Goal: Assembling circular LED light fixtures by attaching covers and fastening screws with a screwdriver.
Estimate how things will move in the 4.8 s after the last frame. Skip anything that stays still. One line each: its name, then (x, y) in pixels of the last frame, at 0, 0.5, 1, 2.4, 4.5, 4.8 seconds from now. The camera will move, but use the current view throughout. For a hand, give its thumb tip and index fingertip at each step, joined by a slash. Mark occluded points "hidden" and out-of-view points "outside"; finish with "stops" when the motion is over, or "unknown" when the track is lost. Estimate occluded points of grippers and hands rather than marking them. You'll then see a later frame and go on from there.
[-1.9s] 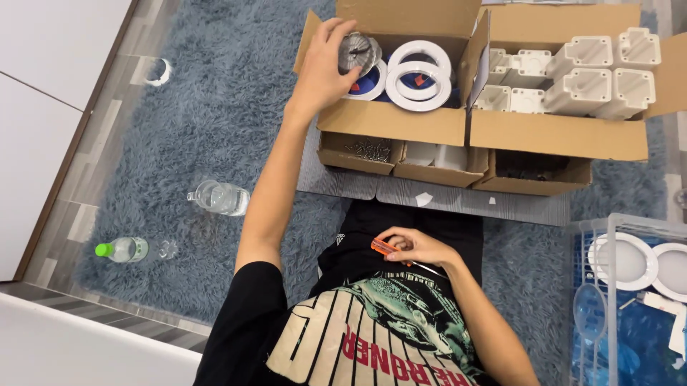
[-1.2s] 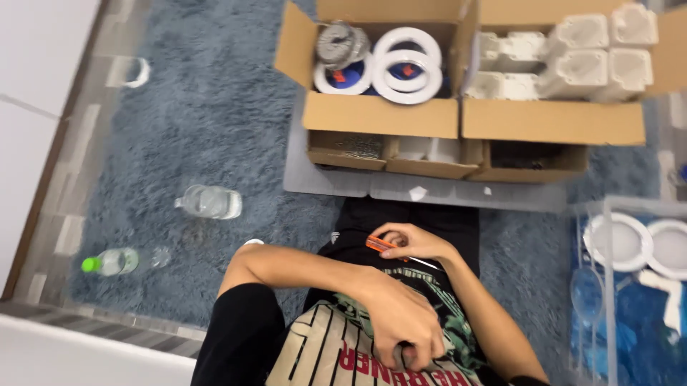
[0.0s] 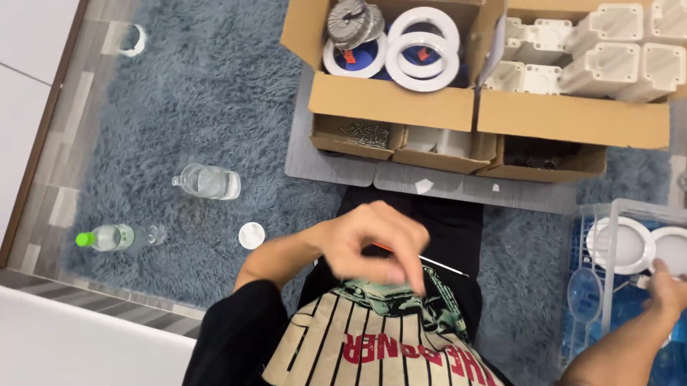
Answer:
white plastic trim ring: (354, 55) (354, 55) (354, 55) outside (432, 35) (432, 35)
white plastic trim ring: (620, 246) (617, 245) (635, 250) (620, 234) (434, 219) (362, 215)
round grey LED housing with wire: hidden hidden hidden hidden (451, 215) (383, 218)
frosted white diffuser disc: (620, 246) (617, 245) (635, 250) (616, 234) hidden hidden
left hand: (408, 280)/(424, 285) outside (439, 329)/(449, 318) (365, 2)/(360, 4) (436, 281)/(419, 181) (392, 260)/(374, 175)
right hand: (656, 255)/(668, 271) (646, 256)/(660, 254) (668, 254)/(681, 250) (625, 243)/(634, 236) (475, 253)/(472, 253) (407, 265)/(410, 247)

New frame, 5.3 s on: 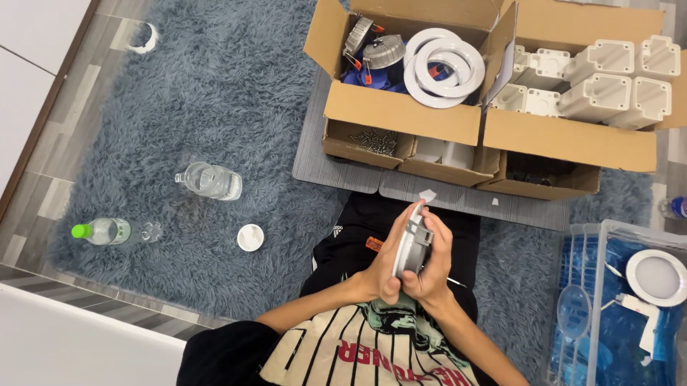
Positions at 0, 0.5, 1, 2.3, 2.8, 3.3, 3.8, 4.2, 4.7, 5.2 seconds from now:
white plastic trim ring: (407, 240) (406, 229) (394, 224) (402, 212) (375, 192) (397, 206) (399, 211) (414, 212) (417, 218) (418, 223)
round grey LED housing with wire: (418, 246) (414, 236) (405, 233) (526, 299) stops
frosted white diffuser disc: hidden hidden hidden (414, 231) (463, 175) hidden hidden hidden hidden hidden
left hand: (398, 286)/(412, 207) (393, 252)/(420, 200) (375, 214)/(415, 208) (392, 214)/(404, 216) (362, 201)/(379, 198) (378, 220)/(389, 203) (376, 213)/(375, 190) (385, 219)/(384, 203) (387, 223)/(387, 214) (386, 228)/(391, 223)
right hand: (404, 279)/(429, 219) (395, 264)/(427, 215) (387, 257)/(417, 212) (484, 253)/(485, 224) (491, 180)/(483, 180) (428, 207)/(432, 191) (429, 223)/(431, 211) (449, 219)/(450, 208) (448, 229)/(451, 222) (447, 231)/(453, 218)

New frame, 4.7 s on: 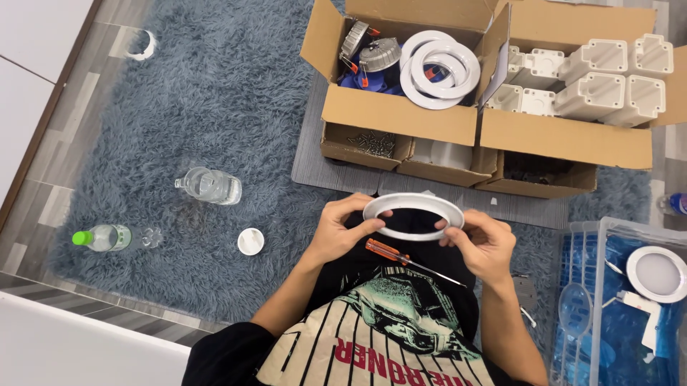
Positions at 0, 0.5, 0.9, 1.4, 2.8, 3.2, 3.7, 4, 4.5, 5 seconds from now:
orange-handled screwdriver: (404, 259) (404, 259) (404, 259) (400, 256) (411, 239) (413, 253) (416, 275) (431, 267) (478, 251) (481, 198)
white plastic trim ring: (413, 217) (414, 222) (405, 201) (427, 45) (454, 67) stops
round grey LED housing with wire: (524, 294) (524, 294) (524, 294) (524, 294) (512, 290) (543, 295) (471, 261) (413, 220) (408, 208) (405, 195)
left hand: (384, 223)/(384, 214) (383, 228)/(388, 223) (381, 215)/(381, 199) (409, 67)/(432, 61) (488, 296)/(530, 294) (525, 296)/(538, 293) (443, 226)/(475, 218) (385, 205)/(404, 194) (411, 238)/(398, 187) (414, 232)/(392, 185)
right hand: (445, 228)/(448, 221) (443, 229)/(449, 216) (439, 228)/(439, 210) (390, 266)/(389, 250) (427, 285)/(424, 271) (405, 251)/(407, 241) (395, 263)/(402, 253) (412, 265)/(417, 261) (458, 258)/(455, 248) (524, 236)/(540, 220)

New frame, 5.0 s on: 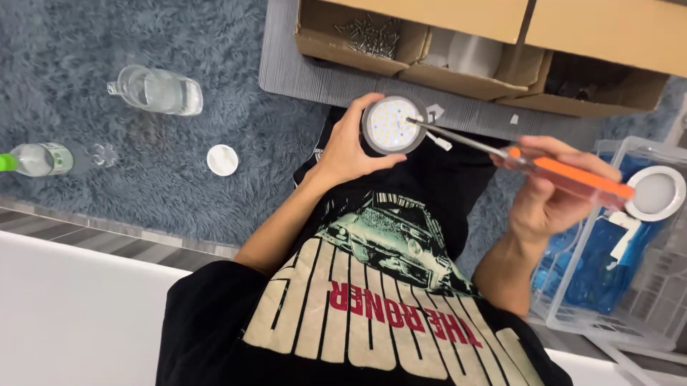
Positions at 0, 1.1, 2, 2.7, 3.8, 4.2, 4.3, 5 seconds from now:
orange-handled screwdriver: (526, 161) (490, 122) (443, 118) (451, 108) (470, 97) (470, 106) (470, 105) (473, 101)
right hand: (544, 181)/(570, 160) (483, 128)/(490, 92) (443, 123)/(441, 90) (433, 109)/(465, 58) (454, 102)/(516, 37) (454, 113)/(507, 59) (456, 110)/(513, 59) (472, 102)/(543, 80)

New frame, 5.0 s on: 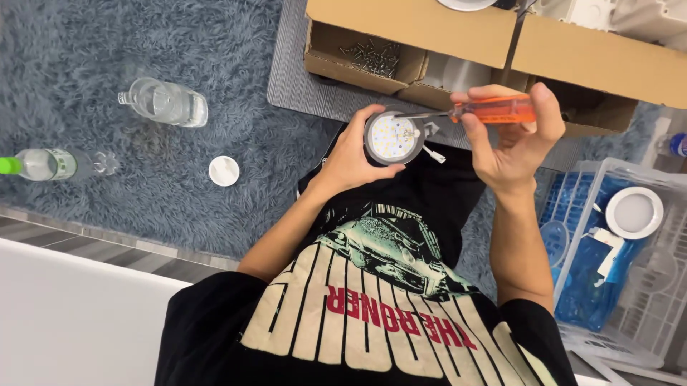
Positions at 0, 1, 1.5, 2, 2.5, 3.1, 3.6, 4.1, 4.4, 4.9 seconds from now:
orange-handled screwdriver: (470, 112) (446, 107) (426, 94) (449, 107) (441, 114) (442, 114) (423, 125) (410, 130) (424, 134) (470, 129)
right hand: (469, 114)/(532, 92) (440, 117)/(475, 68) (413, 101)/(440, 48) (444, 114)/(506, 66) (434, 122)/(485, 78) (437, 122)/(488, 80) (405, 135)/(444, 87) (400, 139)/(430, 95) (406, 145)/(439, 100) (473, 133)/(558, 88)

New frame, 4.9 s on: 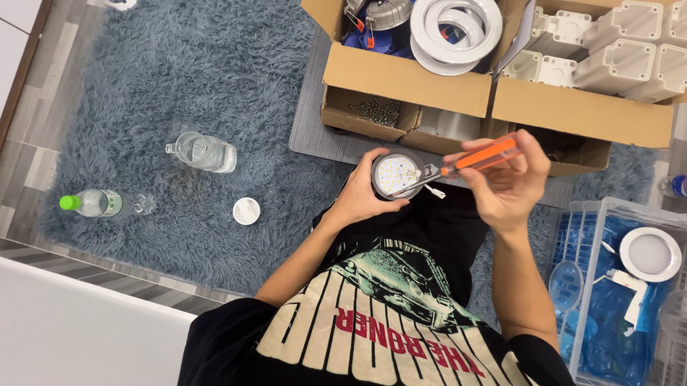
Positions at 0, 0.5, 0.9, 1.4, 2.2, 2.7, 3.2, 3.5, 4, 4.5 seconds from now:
orange-handled screwdriver: (459, 165) (471, 171) (469, 179) (464, 178) (489, 178) (462, 193) (467, 205) (455, 210) (460, 209) (482, 237)
round grey LED housing with wire: (396, 177) (397, 176) (399, 178) (398, 178) (396, 175) (412, 193) (409, 197) (401, 198) (410, 195) (461, 197)
left hand: (405, 205)/(386, 149) (404, 203)/(387, 151) (406, 205)/(388, 155) (406, 206)/(388, 155) (402, 205)/(383, 151) (413, 227)/(405, 165) (370, 169)/(396, 155) (370, 171)/(411, 162) (398, 181)/(410, 159) (428, 180)/(445, 161)
right hand: (464, 169)/(524, 130) (481, 173)/(534, 149) (478, 182)/(528, 160) (471, 184)/(518, 162) (483, 182)/(557, 139) (435, 193)/(441, 174) (448, 205)/(442, 190) (436, 204)/(433, 191) (435, 199)/(440, 185) (499, 230)/(481, 215)

